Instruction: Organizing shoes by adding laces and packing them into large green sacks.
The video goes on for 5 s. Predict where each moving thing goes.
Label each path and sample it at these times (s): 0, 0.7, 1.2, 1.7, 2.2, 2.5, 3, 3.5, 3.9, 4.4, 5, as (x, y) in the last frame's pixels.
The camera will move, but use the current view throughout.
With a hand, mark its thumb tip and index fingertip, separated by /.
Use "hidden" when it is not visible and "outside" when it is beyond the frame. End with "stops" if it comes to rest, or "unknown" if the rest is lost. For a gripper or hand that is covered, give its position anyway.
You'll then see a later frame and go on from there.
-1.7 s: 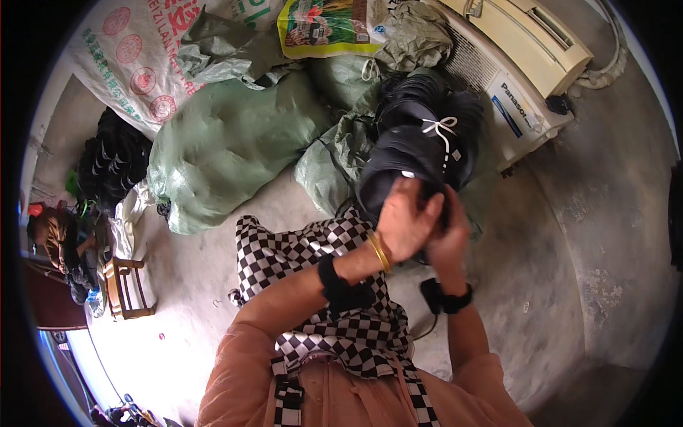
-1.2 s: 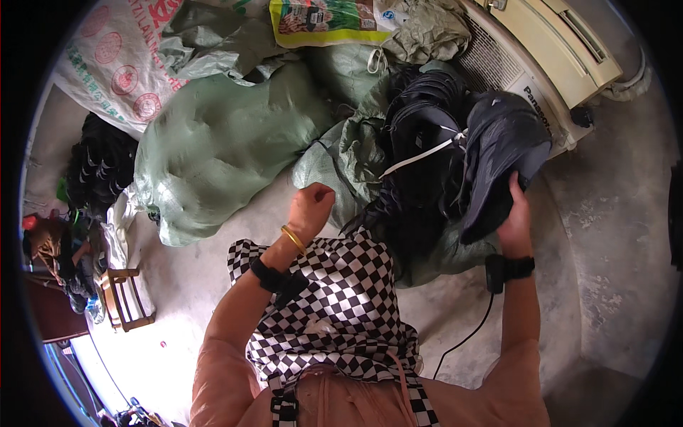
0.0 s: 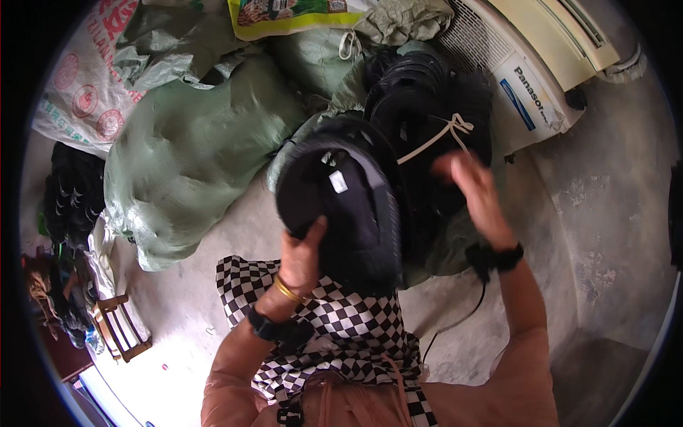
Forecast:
stack of black shoe uppers: (341, 205) (225, 174) (158, 254) outside (617, 333) (618, 238) (633, 165) hidden hidden hidden hidden
black shoe uppers tied with white string: (432, 123) (450, 130) (562, 232) (544, 221) (563, 209) (582, 180) (593, 174) hidden hidden hidden hidden
bundle of black shoelaces: (418, 230) (418, 230) (418, 230) (418, 230) (418, 230) (418, 230) (418, 230) (418, 230) (402, 170) (404, 176) (404, 176)
left hand: (325, 217)/(324, 206) (199, 184)/(202, 185) (110, 265)/(134, 237) outside/(440, 382) (639, 333)/(621, 287) (535, 320)/(511, 288) (565, 363)/(545, 328) (519, 327)/(514, 322) (406, 240)/(373, 247) (325, 266)/(317, 271) (324, 252)/(319, 252)
right hand: (449, 175)/(444, 170) (494, 101)/(501, 113) (608, 206)/(601, 207) (645, 337)/(583, 328) (629, 301)/(606, 273) (637, 234)/(627, 231) (648, 193)/(643, 165) unknown

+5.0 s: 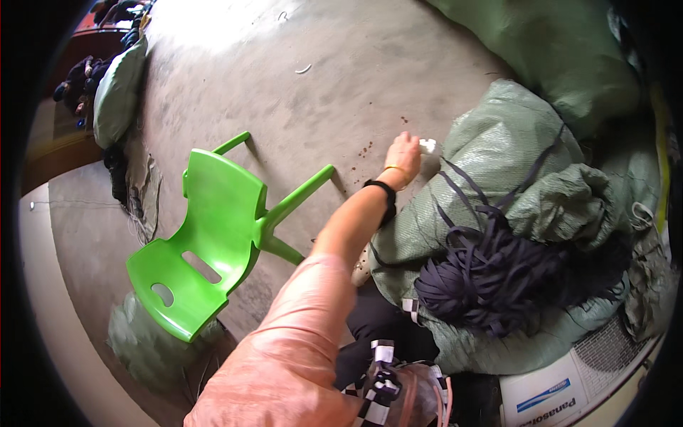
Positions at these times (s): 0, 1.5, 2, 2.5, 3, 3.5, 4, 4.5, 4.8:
black shoe uppers tied with white string: hidden hidden (429, 412) (414, 409) (399, 420) (401, 409) (401, 411) (393, 420) (402, 414)
bundle of black shoelaces: (507, 275) (507, 275) (507, 275) (534, 269) (519, 408) (565, 290) (518, 252) (499, 367) (525, 337)
crumpled white tissue: (426, 146) outside (439, 359) (479, 390) (522, 419) outside hidden hidden hidden
left hand: (416, 151)/(415, 145) (310, 330)/(394, 338) (432, 318)/(455, 291) (470, 332)/(456, 288) outside (582, 343)/(602, 318) (482, 352)/(471, 326) outside/(443, 417) (515, 376)/(495, 357)

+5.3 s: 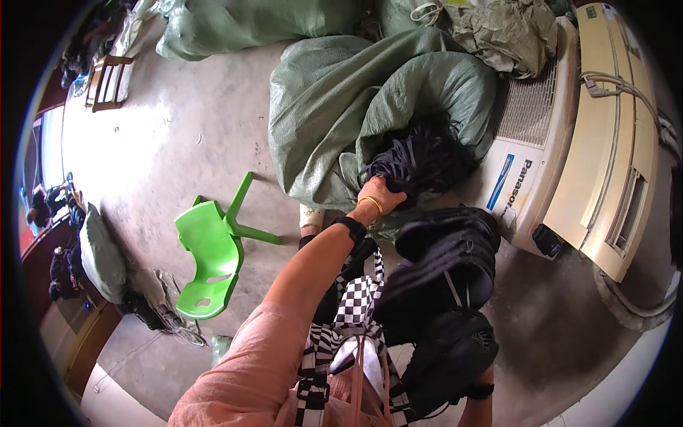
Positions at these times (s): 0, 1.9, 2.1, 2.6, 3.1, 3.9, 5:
stack of black shoe uppers: (448, 358) (258, 176) (283, 165) (253, 149) (247, 148) (262, 142) (289, 146)
black shoe uppers tied with white string: (443, 262) (360, 119) (372, 120) (345, 146) stops
green woven sack: (374, 107) (357, 85) (366, 75) (399, 77) (395, 70) (423, 117) (432, 109)
left hand: (403, 195)/(382, 182) (230, 161)/(208, 102) (262, 129)/(243, 109) (239, 105)/(234, 99) (236, 106)/(232, 99) (248, 106)/(241, 103) (270, 113)/(262, 109)
right hand: (466, 332)/(465, 310) (286, 125)/(295, 88) (298, 115)/(310, 92) (396, 153)/(397, 154) (383, 159)/(382, 158) (491, 229)/(494, 227) (408, 125)/(404, 119)

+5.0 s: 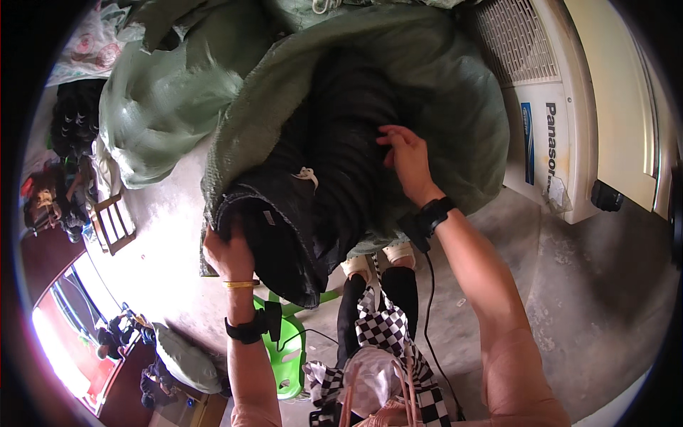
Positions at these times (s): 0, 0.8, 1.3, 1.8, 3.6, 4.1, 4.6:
stack of black shoe uppers: (275, 235) (291, 233) (291, 246) (305, 241) hidden hidden hidden
green woven sack: (411, 91) (432, 88) (401, 77) (419, 109) (387, 196) (319, 240) (300, 232)
left hand: (235, 217)/(228, 214) (255, 217)/(245, 212) (256, 233)/(242, 224) (272, 209)/(262, 205) (296, 339)/(330, 323) (459, 336)/(473, 308) (452, 376)/(438, 368)
right hand: (389, 134)/(382, 129) (443, 126)/(441, 119) (494, 171)/(500, 152) (605, 304)/(622, 264) (533, 256)/(533, 204) (461, 404)/(455, 389) (370, 300)/(371, 299)

